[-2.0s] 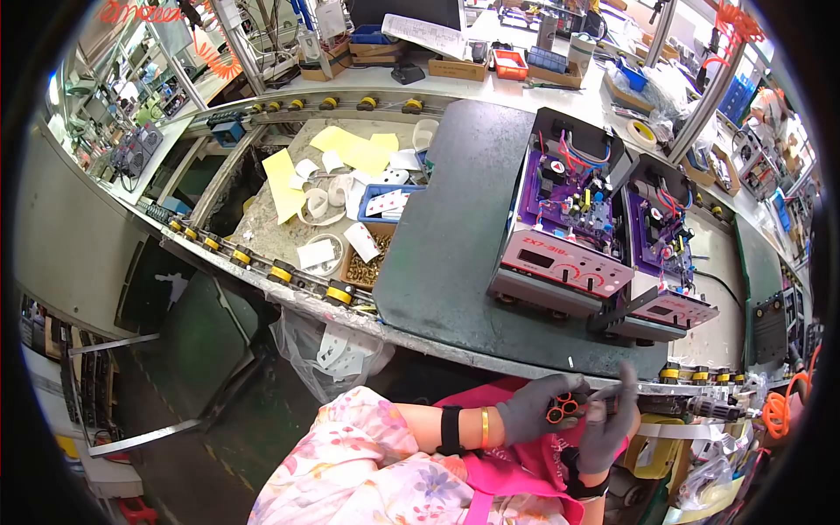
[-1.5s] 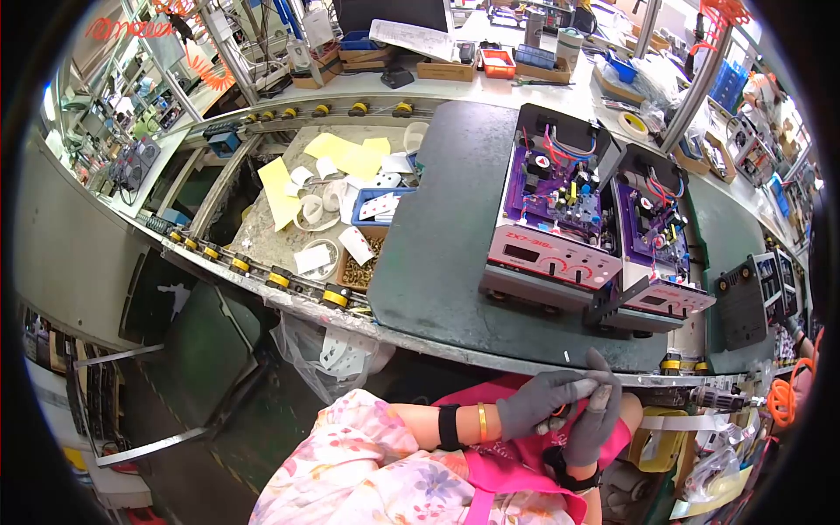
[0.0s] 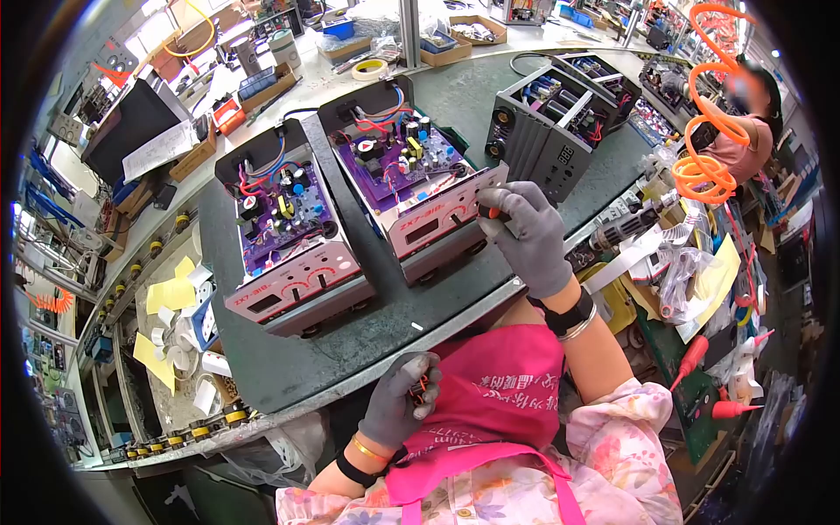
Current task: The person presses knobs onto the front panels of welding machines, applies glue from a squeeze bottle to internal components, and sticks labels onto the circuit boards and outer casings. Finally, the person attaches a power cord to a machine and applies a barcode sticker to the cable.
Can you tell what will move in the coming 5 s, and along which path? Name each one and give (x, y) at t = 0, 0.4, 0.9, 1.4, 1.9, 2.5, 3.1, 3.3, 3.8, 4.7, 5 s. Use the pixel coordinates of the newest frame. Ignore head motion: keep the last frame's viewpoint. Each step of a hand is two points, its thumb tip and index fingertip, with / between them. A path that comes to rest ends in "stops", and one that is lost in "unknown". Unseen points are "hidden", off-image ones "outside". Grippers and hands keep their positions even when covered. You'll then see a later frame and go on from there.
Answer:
bunch of orange and black knobs: (420, 390) (427, 382) (429, 378) (425, 346) (427, 370) (426, 376) (427, 383) (427, 382) (432, 382) (361, 378) (342, 377)
orange and black knob: hidden hidden hidden hidden (486, 269) (477, 239) (465, 228) stops
left hand: (416, 362)/(433, 360) (424, 358)/(438, 350) (430, 350)/(444, 343) (416, 324)/(434, 320) (428, 343)/(445, 328) (421, 350)/(447, 353) (425, 360)/(448, 354) (426, 361)/(448, 358) (433, 360)/(455, 360) (348, 356)/(375, 344) (365, 367)/(355, 352)
right hand: (489, 218)/(485, 196) (479, 221)/(483, 201) (476, 218)/(477, 202) (463, 304)/(460, 258) (471, 276)/(468, 248) (463, 245)/(466, 218) (463, 235)/(462, 210) (461, 238)/(461, 212) (455, 238)/(453, 218) (370, 345)/(356, 326) (338, 315)/(322, 292)

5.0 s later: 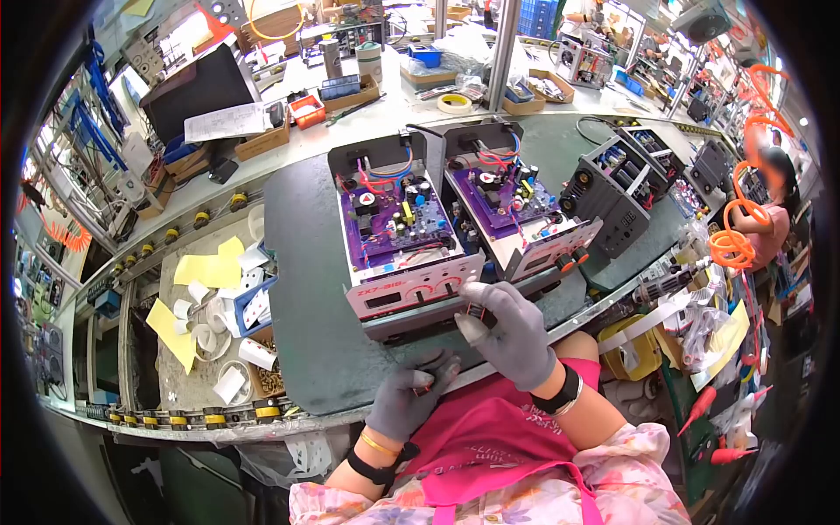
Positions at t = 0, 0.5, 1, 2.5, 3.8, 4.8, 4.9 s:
bunch of orange and black knobs: (423, 386) (400, 381) (400, 384) (403, 403) hidden hidden hidden
orange and black knob: (475, 310) (454, 297) (444, 297) stops
orange and black knob: hidden hidden hidden (443, 366) (423, 308) (409, 306) (409, 306)
left hand: (447, 379)/(441, 363) (397, 359)/(410, 347) (400, 361)/(414, 351) (405, 375)/(429, 358) (375, 339)/(368, 312) (506, 389)/(523, 382) (512, 383)/(518, 371)
right hand: (463, 321)/(462, 297) (449, 306)/(451, 281) (450, 304)/(440, 287) (443, 374)/(429, 353) (415, 309)/(411, 299) (602, 353)/(607, 338) (674, 326)/(681, 317)

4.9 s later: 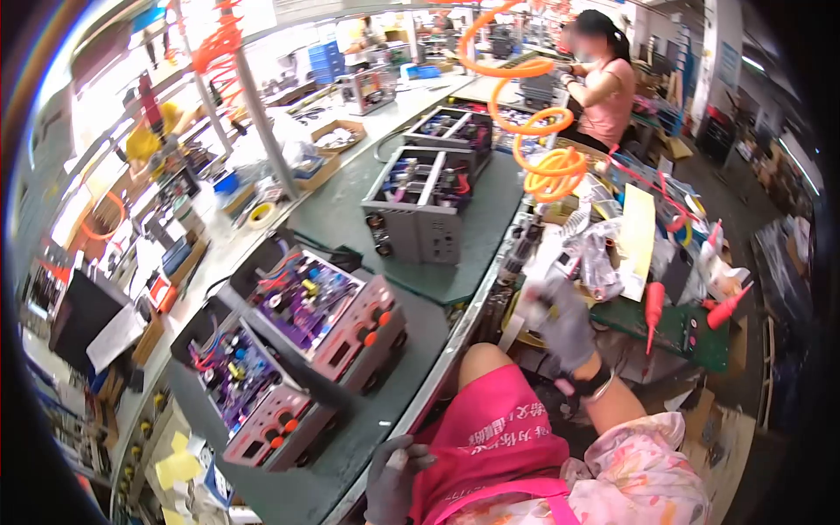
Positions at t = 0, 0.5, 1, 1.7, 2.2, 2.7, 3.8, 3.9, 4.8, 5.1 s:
open welding machine with pink front panel: (249, 387) (249, 387) (249, 387) (249, 387) (244, 394) (180, 478) outside stops
open welding machine with pink front panel: (322, 312) (322, 312) (313, 306) (325, 308) (322, 317) (231, 427) (184, 506) stops
dark green conveyor pallet: (322, 420) (322, 420) (322, 420) (322, 420) (338, 384) (279, 440) (195, 483) stops
black power cord: (218, 284) (218, 284) (218, 284) (218, 284) (218, 284) (218, 284) (246, 398) (247, 400) (127, 463) hidden
left hand: (397, 453)/(405, 435) (412, 442)/(423, 432) (399, 459)/(408, 449) (272, 479)/(251, 463) (284, 475)/(262, 463) outside (244, 415)/(237, 406) (245, 412)/(242, 405) (118, 491)/(118, 487) (150, 519)/(143, 507)
right hand: (532, 303)/(532, 291) (575, 267)/(575, 247) (374, 335)/(377, 274) (412, 322)/(404, 298) (406, 320)/(407, 314) (336, 431)/(345, 427) (338, 478)/(336, 472) (339, 478)/(337, 473) stops

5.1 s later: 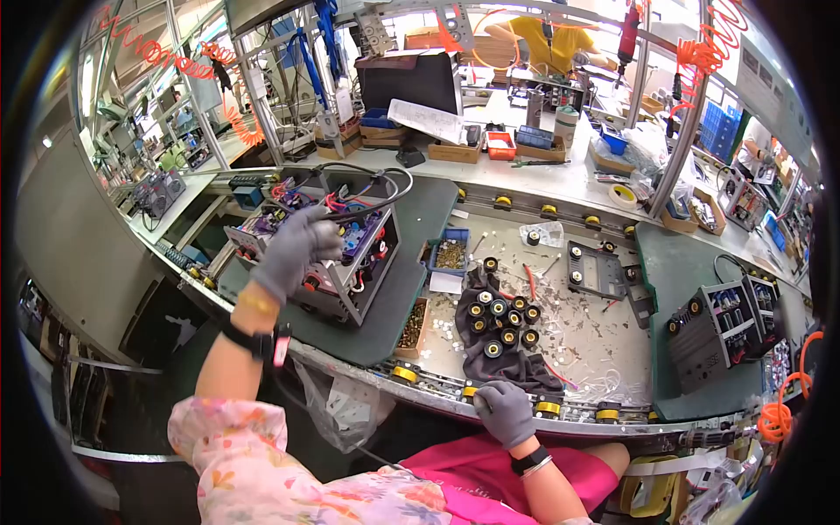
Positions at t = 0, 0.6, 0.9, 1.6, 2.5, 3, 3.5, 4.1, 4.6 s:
open welding machine with pink front panel: (262, 234) (274, 235) (264, 237) (215, 219) hidden hidden hidden hidden hidden
open welding machine with pink front panel: (346, 256) (336, 257) (322, 248) (248, 228) stops
dark green conveyor pallet: (374, 269) (369, 267) (349, 263) (273, 218) stops
dark green conveyor pallet: (693, 322) (693, 322) (693, 322) (696, 311) (624, 317) (511, 314) stops
open gray welding machine chassis: (711, 335) (711, 335) (711, 335) (708, 332) (628, 324) (480, 276) (459, 297) (543, 382) (557, 385)
open gray welding machine chassis: (761, 312) (761, 312) (761, 312) (762, 310) (708, 304) (614, 277) (609, 274) (581, 265) (584, 273)
left hand: (327, 224)/(330, 212) (397, 353)/(378, 320) (372, 345)/(353, 315) (322, 320)/(308, 302) (397, 359)/(392, 339) (424, 264)/(407, 231) (400, 273)/(408, 241) (500, 338)/(491, 286) (526, 298)/(523, 253)
right hand: (478, 398)/(481, 394) (479, 397)/(485, 396) (479, 400)/(481, 394) (657, 394)/(676, 358) (534, 363)/(551, 346) (499, 376)/(497, 359) (595, 276)/(596, 265) (571, 268)/(560, 252) (645, 337)/(638, 305)

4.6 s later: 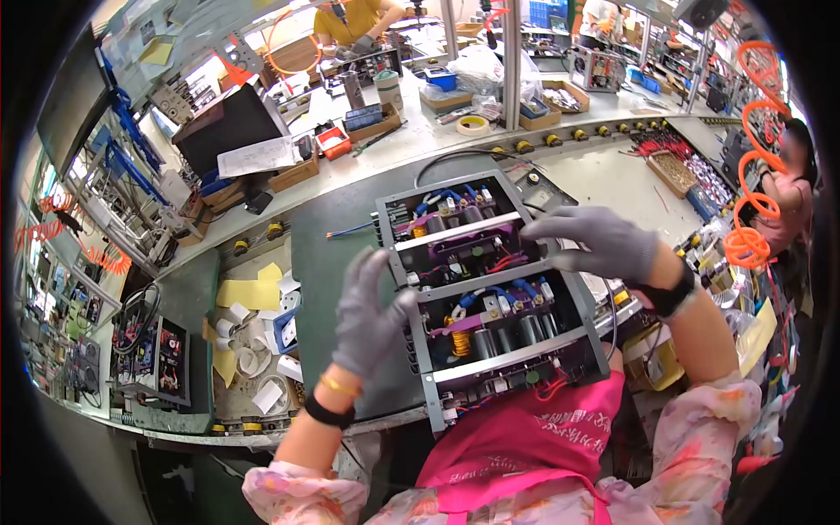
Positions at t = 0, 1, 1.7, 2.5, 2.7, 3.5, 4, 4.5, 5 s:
red glue squeeze bottle: hidden (715, 424) (640, 177) (407, 160) (405, 163) (580, 206) (568, 212) (573, 214) (489, 238)
left hand: (413, 291)/(385, 249) (416, 265)/(377, 211) (397, 346)/(394, 326) (423, 384)/(414, 365) (423, 383)/(412, 363) (372, 330)/(388, 333) (387, 277)/(392, 276) (399, 289)/(401, 285) (400, 294)/(403, 284)
right hand: (555, 261)/(530, 234) (723, 402)/(739, 391) (638, 167)/(651, 157) (406, 174)/(412, 142) (403, 180)/(406, 147) (583, 202)/(592, 177) (572, 210)/(581, 184) (578, 208)/(587, 182) (475, 246)/(473, 207)

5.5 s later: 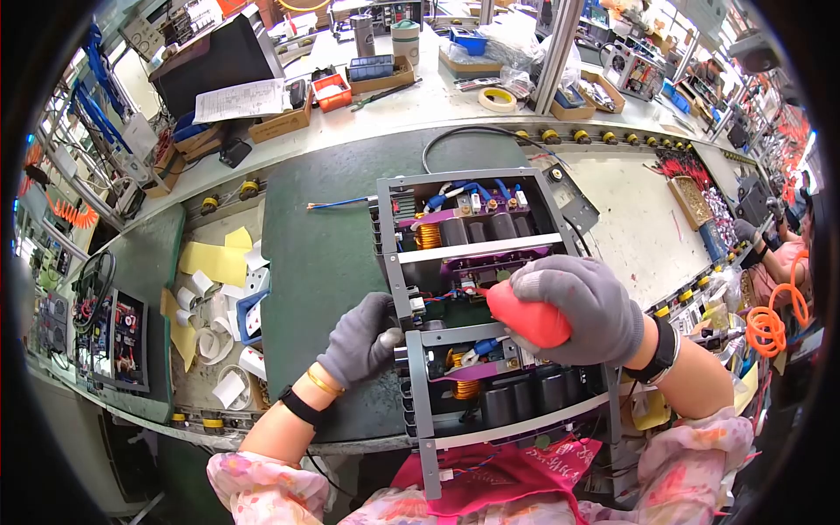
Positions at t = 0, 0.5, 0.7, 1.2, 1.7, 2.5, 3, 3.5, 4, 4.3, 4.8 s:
open gray welding machine chassis: (472, 247) (464, 245) (462, 245) (468, 242) (452, 205) (457, 196) (463, 199) (463, 182) (453, 175) stops
red glue squeeze bottle: (528, 314) (513, 276) (493, 276) (503, 311) (533, 194) (520, 204) (520, 220) (624, 226) (548, 252) (538, 257) (584, 252)
left hand: (403, 334)/(397, 294) (408, 330)/(398, 295) (409, 331)/(397, 296) (407, 325)/(391, 297) (381, 180)/(404, 218) (377, 186)/(392, 219) (378, 185)/(395, 217) (385, 150)/(421, 215) (330, 392)/(343, 399) (333, 404)/(347, 408) (333, 404)/(349, 406)
right hand: (516, 326)/(523, 292) (496, 296)/(518, 230) (479, 297)/(496, 233) (489, 326)/(506, 271) (517, 218)/(544, 160) (502, 224)/(534, 166) (499, 242)/(534, 185) (610, 251)/(661, 203) (541, 267)/(555, 234) (530, 272)/(543, 242) (575, 264)/(593, 232)

